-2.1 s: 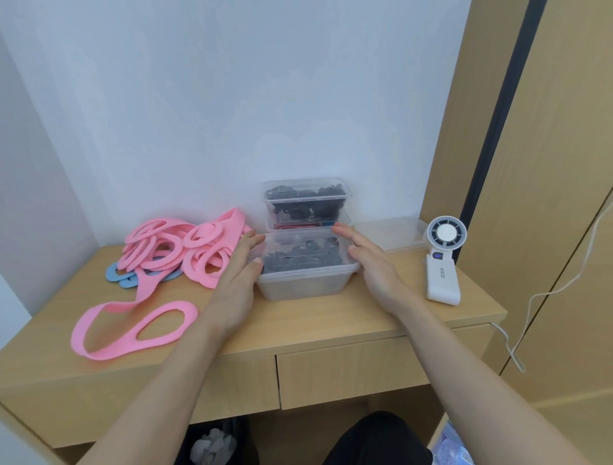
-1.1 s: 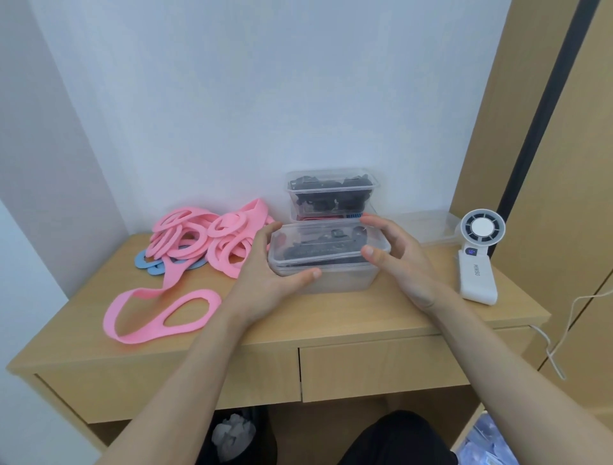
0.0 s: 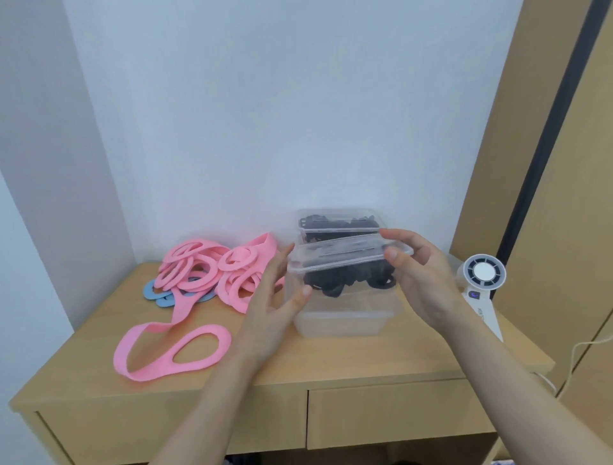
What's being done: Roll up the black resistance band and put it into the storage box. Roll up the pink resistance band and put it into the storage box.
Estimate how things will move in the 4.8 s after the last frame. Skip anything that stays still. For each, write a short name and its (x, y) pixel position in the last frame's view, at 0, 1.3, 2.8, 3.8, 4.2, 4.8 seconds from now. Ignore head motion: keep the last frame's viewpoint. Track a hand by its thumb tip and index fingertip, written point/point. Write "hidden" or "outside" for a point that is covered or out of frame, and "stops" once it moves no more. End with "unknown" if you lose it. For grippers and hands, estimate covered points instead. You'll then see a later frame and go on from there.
clear lidded box of black bands: (347, 266) (344, 188) (345, 199) stops
pink resistance band: (163, 343) (163, 343) (163, 343) (171, 335) (142, 293) (263, 260)
left hand: (315, 287)/(295, 243) (305, 289)/(293, 257) (304, 286)/(298, 262) (156, 322)/(168, 316) (137, 232)/(153, 220) (237, 188)/(278, 170)
right hand: (388, 249)/(380, 234) (375, 184)/(377, 174) (382, 284)/(381, 261) (382, 299)/(381, 272) (329, 299)/(320, 276) (266, 229)/(252, 247)

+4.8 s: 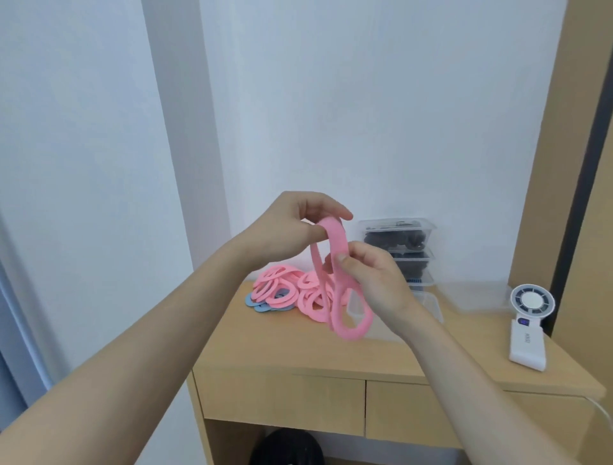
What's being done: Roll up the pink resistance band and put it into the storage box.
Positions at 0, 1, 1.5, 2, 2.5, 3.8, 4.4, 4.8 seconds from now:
pink resistance band: (337, 273) (375, 296) (378, 288) (369, 285) (368, 240) (284, 264) (257, 268) (232, 285)
pink resistance band: hidden (314, 282) (314, 270) (314, 238) (319, 310) (280, 274) (233, 278) (229, 289)
left hand: (323, 231)/(346, 221) (299, 290)/(306, 282) (308, 256)/(307, 261) (318, 172)/(312, 186) (335, 241)/(339, 255) (293, 179)/(296, 180) (254, 150)/(247, 165) (241, 206)/(228, 213)
right hand: (338, 256)/(329, 266) (375, 271)/(368, 259) (380, 267)/(372, 256) (372, 262)/(368, 245) (372, 195)/(367, 176) (342, 309)/(334, 305) (325, 285)/(323, 285) (317, 274)/(324, 275)

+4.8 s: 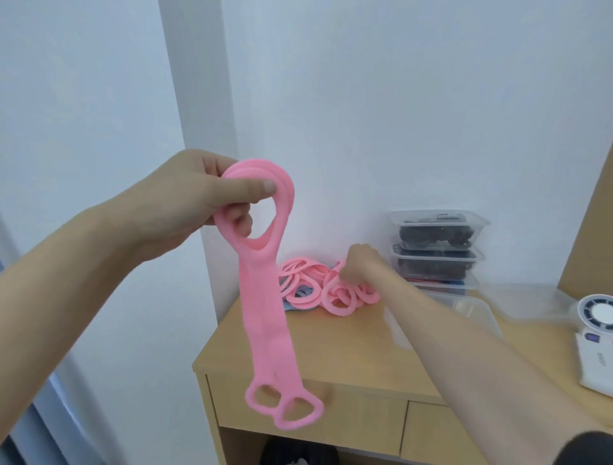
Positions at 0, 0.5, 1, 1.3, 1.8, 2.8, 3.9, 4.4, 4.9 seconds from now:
pink resistance band: (268, 302) (249, 312) (267, 349) (278, 366) (292, 369) (409, 378) (433, 354) (425, 298) (438, 282)
pink resistance band: (261, 302) (247, 312) (262, 349) (273, 366) (290, 369) (405, 377) (436, 355) (428, 298) (441, 283)
pink resistance band: (345, 288) (347, 226) (319, 184) (326, 163) (338, 189) (391, 370) (431, 354) (424, 297) (437, 282)
left hand: (279, 197)/(257, 204) (264, 203)/(263, 208) (271, 247)/(272, 245) (269, 250)/(277, 269) (272, 244)/(281, 242) (390, 235)/(388, 240) (479, 279)/(455, 268) (456, 320)/(451, 324) (439, 443)/(446, 412)
right hand: (345, 272)/(352, 273) (332, 189)/(342, 189) (328, 153)/(341, 150) (330, 121)/(346, 116) (392, 196)/(406, 180) (392, 232)/(395, 249) (444, 187)/(438, 196) (467, 141)/(445, 155) (488, 94)/(466, 107)

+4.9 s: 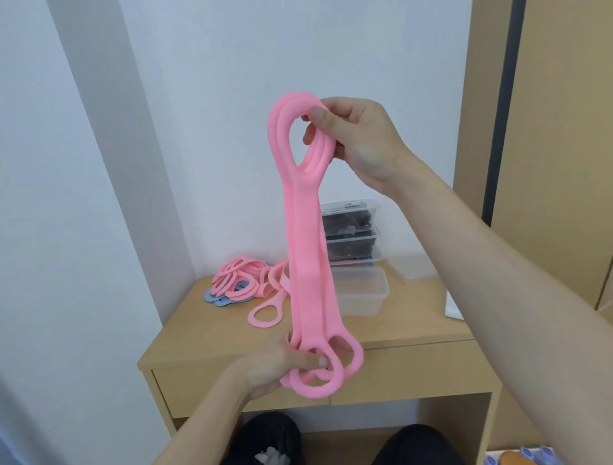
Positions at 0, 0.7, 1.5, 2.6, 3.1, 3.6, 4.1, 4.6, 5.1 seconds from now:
pink resistance band: (307, 249) (303, 249) (315, 257) (312, 344) (322, 367) (331, 391) (347, 349) (350, 358) (345, 347)
pink resistance band: (309, 249) (303, 249) (315, 257) (312, 344) (322, 367) (331, 391) (347, 349) (350, 358) (345, 347)
pink resistance band: (306, 249) (306, 249) (317, 257) (312, 344) (322, 367) (331, 391) (347, 349) (350, 358) (345, 347)
left hand: (327, 367)/(336, 347) (313, 369)/(339, 319) (324, 364)/(353, 351) (286, 298)/(352, 320) unknown
right hand: (312, 116)/(303, 125) (311, 104)/(302, 111) (327, 117)/(322, 124) (335, 355)/(316, 336) (360, 364)/(328, 309) (341, 346)/(325, 333) (352, 325)/(342, 326) (346, 333)/(323, 340) (369, 341)/(331, 322)

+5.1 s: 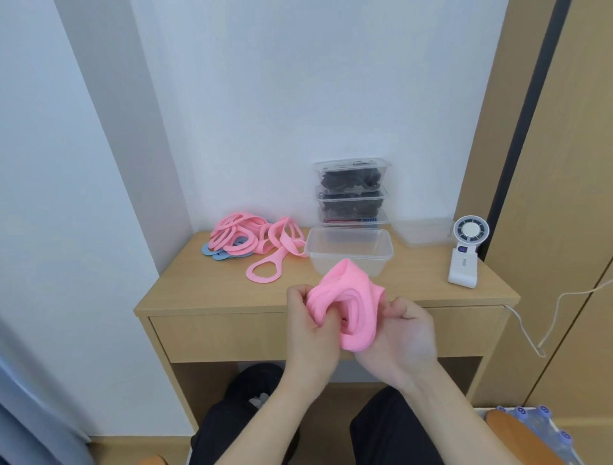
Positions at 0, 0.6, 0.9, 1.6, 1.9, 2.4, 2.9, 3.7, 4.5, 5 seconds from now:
pink resistance band: (346, 304) (337, 306) (328, 305) (330, 324) (320, 322) (318, 316) (324, 305) (337, 277) (348, 221) (335, 224)
pink resistance band: (346, 304) (337, 306) (328, 305) (330, 324) (320, 322) (318, 316) (324, 305) (337, 277) (348, 221) (335, 224)
pink resistance band: (346, 304) (337, 306) (328, 305) (330, 324) (320, 322) (318, 316) (324, 305) (337, 277) (348, 221) (335, 224)
left hand: (330, 307)/(324, 298) (331, 312)/(323, 302) (324, 309)/(315, 297) (326, 307)/(334, 303) (316, 299)/(315, 293) (313, 313)/(319, 299) (326, 297)/(334, 288) (345, 310)/(338, 259) (344, 236)/(350, 217) (328, 207)/(324, 207)
right hand: (372, 298)/(334, 278) (347, 287)/(318, 287) (328, 304)/(331, 287) (334, 305)/(320, 306) (325, 308)/(315, 309) (323, 313)/(320, 281) (331, 307)/(319, 279) (346, 276)/(325, 267) (359, 223)/(340, 207) (341, 223)/(338, 231)

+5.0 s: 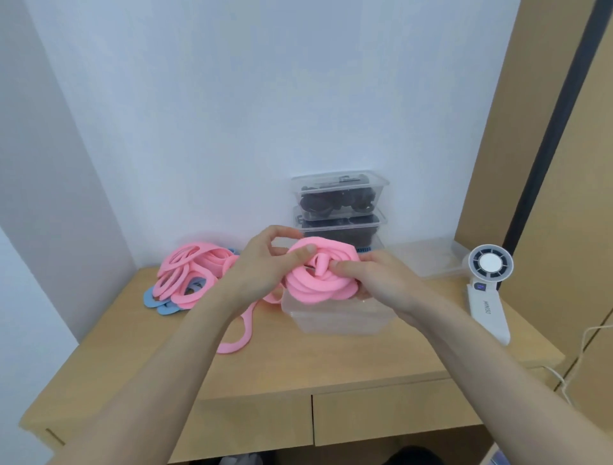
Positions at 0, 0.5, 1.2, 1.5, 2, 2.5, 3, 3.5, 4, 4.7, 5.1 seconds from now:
pink resistance band: (322, 269) (330, 288) (327, 296) stops
pink resistance band: (322, 269) (330, 288) (327, 296) stops
pink resistance band: (322, 269) (330, 288) (327, 296) stops
clear plastic lid: (428, 257) (428, 257) (428, 257) (428, 257) (428, 257) (426, 252) (426, 255) (423, 257) (425, 253) (436, 222) (442, 185)
left hand: (311, 247)/(306, 244) (327, 263)/(322, 256) (318, 286)/(324, 270) (314, 288)/(325, 277) (311, 297)/(322, 279) stops
right hand: (330, 267)/(326, 278) (337, 283)/(362, 299) (331, 296)/(346, 287) (331, 293)/(343, 284) (410, 259)/(412, 255) (414, 254)/(420, 253) (408, 261)/(412, 263) (408, 259)/(413, 263) (411, 251)/(412, 252) (428, 236)/(430, 240) (449, 212)/(451, 216)

